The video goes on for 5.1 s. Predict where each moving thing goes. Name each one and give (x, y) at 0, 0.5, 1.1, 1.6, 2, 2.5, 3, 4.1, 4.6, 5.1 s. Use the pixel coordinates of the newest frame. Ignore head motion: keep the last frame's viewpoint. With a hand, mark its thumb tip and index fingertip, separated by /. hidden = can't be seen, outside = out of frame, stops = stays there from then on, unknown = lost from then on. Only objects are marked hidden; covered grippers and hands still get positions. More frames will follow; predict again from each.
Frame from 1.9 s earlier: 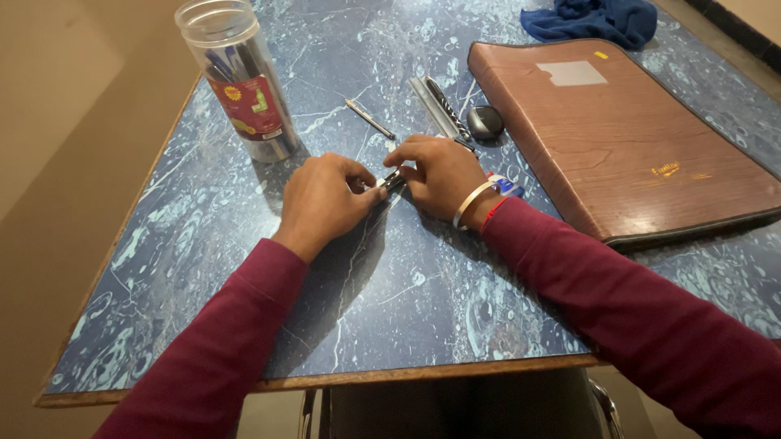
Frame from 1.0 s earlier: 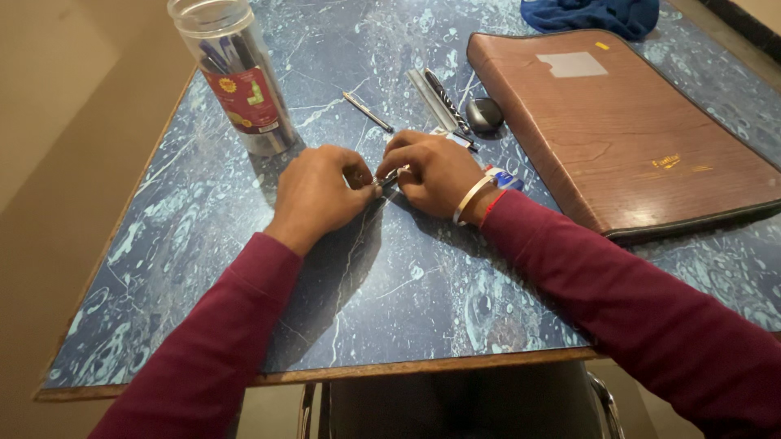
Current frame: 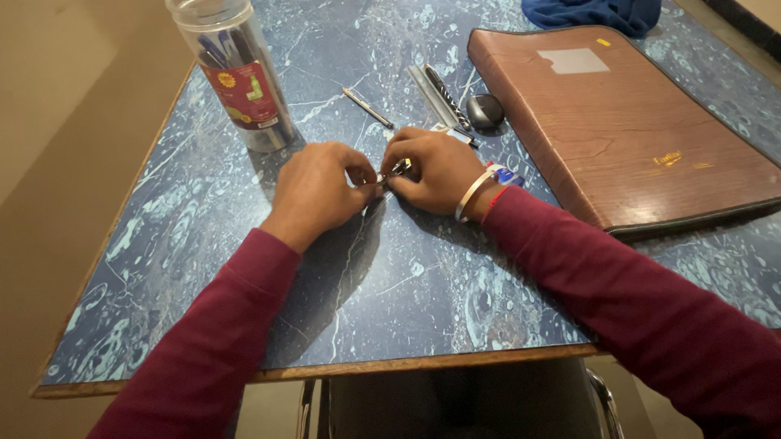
right hand: (393, 183)/(389, 174) (396, 183)/(387, 176) (396, 182)/(390, 174) (397, 179)/(390, 176) (396, 176)/(391, 175) (399, 174)/(390, 173) (402, 175)/(391, 173) (393, 182)/(387, 169) (403, 176)/(381, 165) (410, 170)/(380, 167)

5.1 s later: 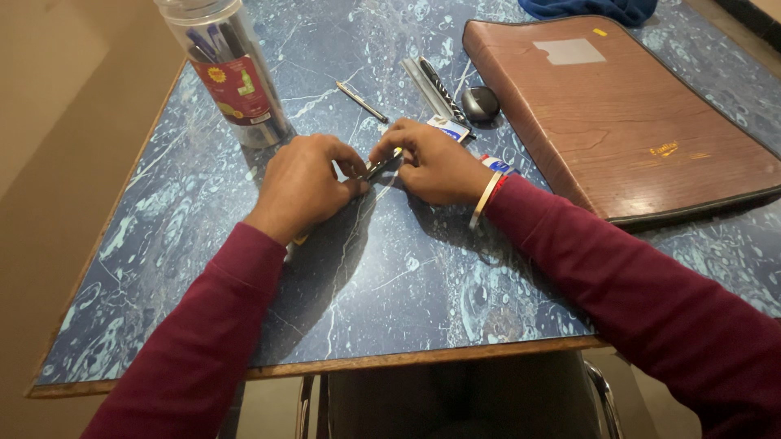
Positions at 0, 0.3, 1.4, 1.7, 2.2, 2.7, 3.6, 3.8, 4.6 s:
left hand: (362, 188)/(362, 173) (363, 187)/(361, 164) (366, 167)/(355, 165) (366, 170)/(353, 167) (363, 172)/(352, 166) (355, 187)/(344, 170) (358, 198)/(346, 182) stops
right hand: (406, 166)/(375, 162) (398, 172)/(383, 167) (383, 173)/(379, 155) (381, 174)/(377, 157) (378, 183)/(369, 166) (383, 181)/(371, 163) (407, 175)/(368, 166) (403, 178)/(367, 174) (403, 171)/(381, 160)

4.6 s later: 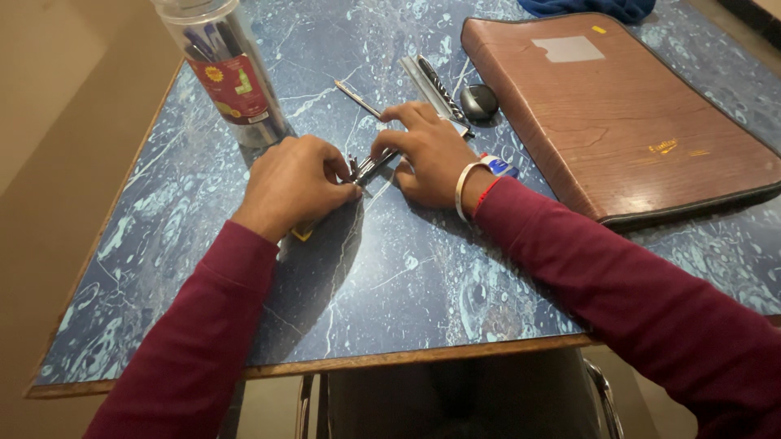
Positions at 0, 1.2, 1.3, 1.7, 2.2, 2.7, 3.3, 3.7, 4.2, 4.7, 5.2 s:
metal stapler with yellow tips: (361, 176) (360, 174) (359, 175) (362, 173) (371, 163) (372, 162) (372, 164) (365, 171) (356, 176) (359, 177) (349, 183)
left hand: (354, 193)/(342, 181) (352, 194)/(340, 181) (352, 193)/(340, 181) (359, 169)/(339, 159) (374, 157)/(363, 151) (373, 164)/(363, 159) (370, 165)/(367, 155) (351, 170)/(369, 165) (345, 157)/(362, 139) (354, 169)/(375, 162) (353, 158)/(364, 142)
right hand: (401, 168)/(379, 157) (389, 167)/(381, 155) (388, 164)/(382, 152) (388, 163)/(379, 127) (385, 160)/(385, 140) (386, 162)/(386, 144) (385, 162)/(384, 143) (386, 161)/(384, 145) (387, 160)/(386, 142) (386, 160)/(389, 143) (391, 151)/(394, 132)

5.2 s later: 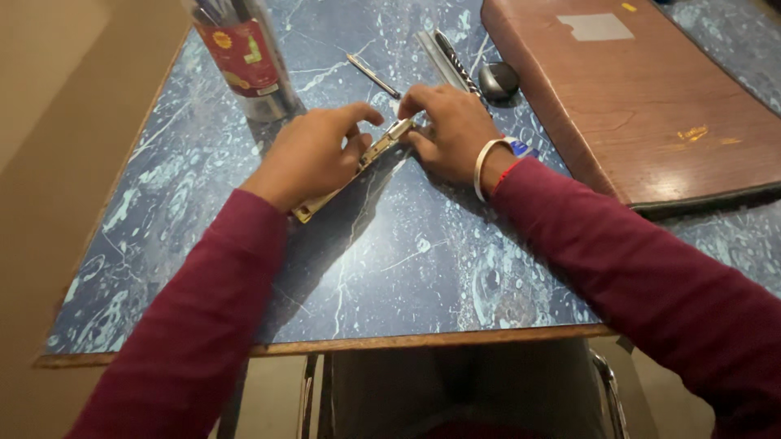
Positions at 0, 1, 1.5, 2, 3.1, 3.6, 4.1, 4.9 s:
metal stapler with yellow tips: (360, 167) (383, 115) (336, 117) (364, 109) (384, 103) (383, 180) (408, 175) (410, 178)
left hand: (366, 141)/(377, 124) (389, 126)/(372, 125) (315, 61)/(316, 80) (338, 98)/(333, 73) (369, 101)/(347, 93) (371, 121)/(344, 56) (384, 115)/(389, 138) (385, 116)/(392, 139)
right hand: (404, 135)/(408, 115) (401, 119)/(396, 110) (385, 128)/(396, 114) (430, 80)/(437, 65) (446, 84)/(431, 75) (370, 156)/(354, 152) (389, 133)/(374, 143) (385, 136)/(373, 141)

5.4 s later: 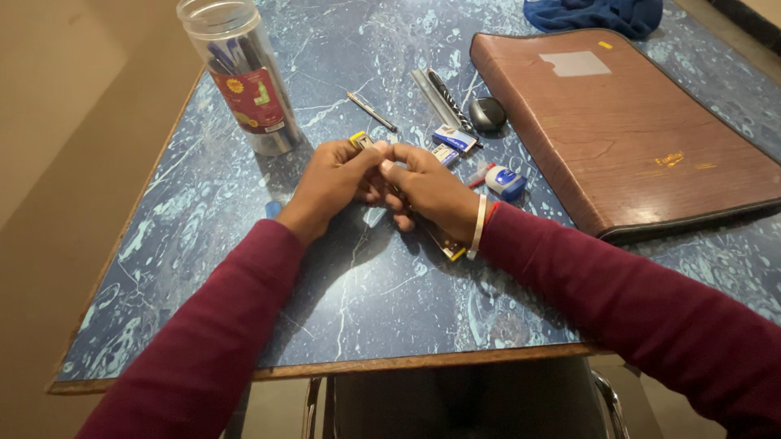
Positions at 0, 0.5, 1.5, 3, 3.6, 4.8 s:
metal stapler with yellow tips: (406, 202) (403, 200) (395, 197) (414, 173) (413, 177) (411, 179)
left hand: (380, 146)/(386, 170) (382, 145)/(382, 165) (717, 350)/(729, 326) (355, 146)/(350, 141) (350, 149)/(355, 128) (386, 132)/(384, 128)
right hand: (382, 165)/(370, 169) (384, 163)/(369, 167) (374, 162)/(366, 168) (400, 139)/(395, 138) (397, 142)/(393, 143) (397, 141)/(387, 143)

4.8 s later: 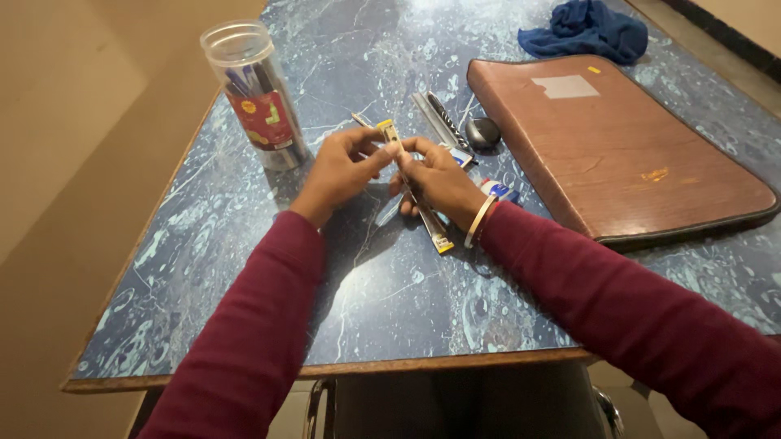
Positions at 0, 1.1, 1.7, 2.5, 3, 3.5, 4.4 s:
metal stapler with yellow tips: (414, 190) (380, 142) (385, 149) (385, 149) (386, 150) (381, 140) (278, 189)
left hand: (391, 146)/(389, 142) (401, 149)/(390, 143) (402, 164)/(386, 140) (393, 159)/(380, 139) (391, 163)/(382, 138) (381, 159)/(377, 125) (283, 203)/(280, 198)
right hand: (401, 154)/(392, 157) (408, 149)/(404, 127) (409, 145)/(392, 139) (398, 170)/(395, 130) (399, 170)/(400, 124) (398, 171)/(401, 121) (397, 190)/(387, 154)

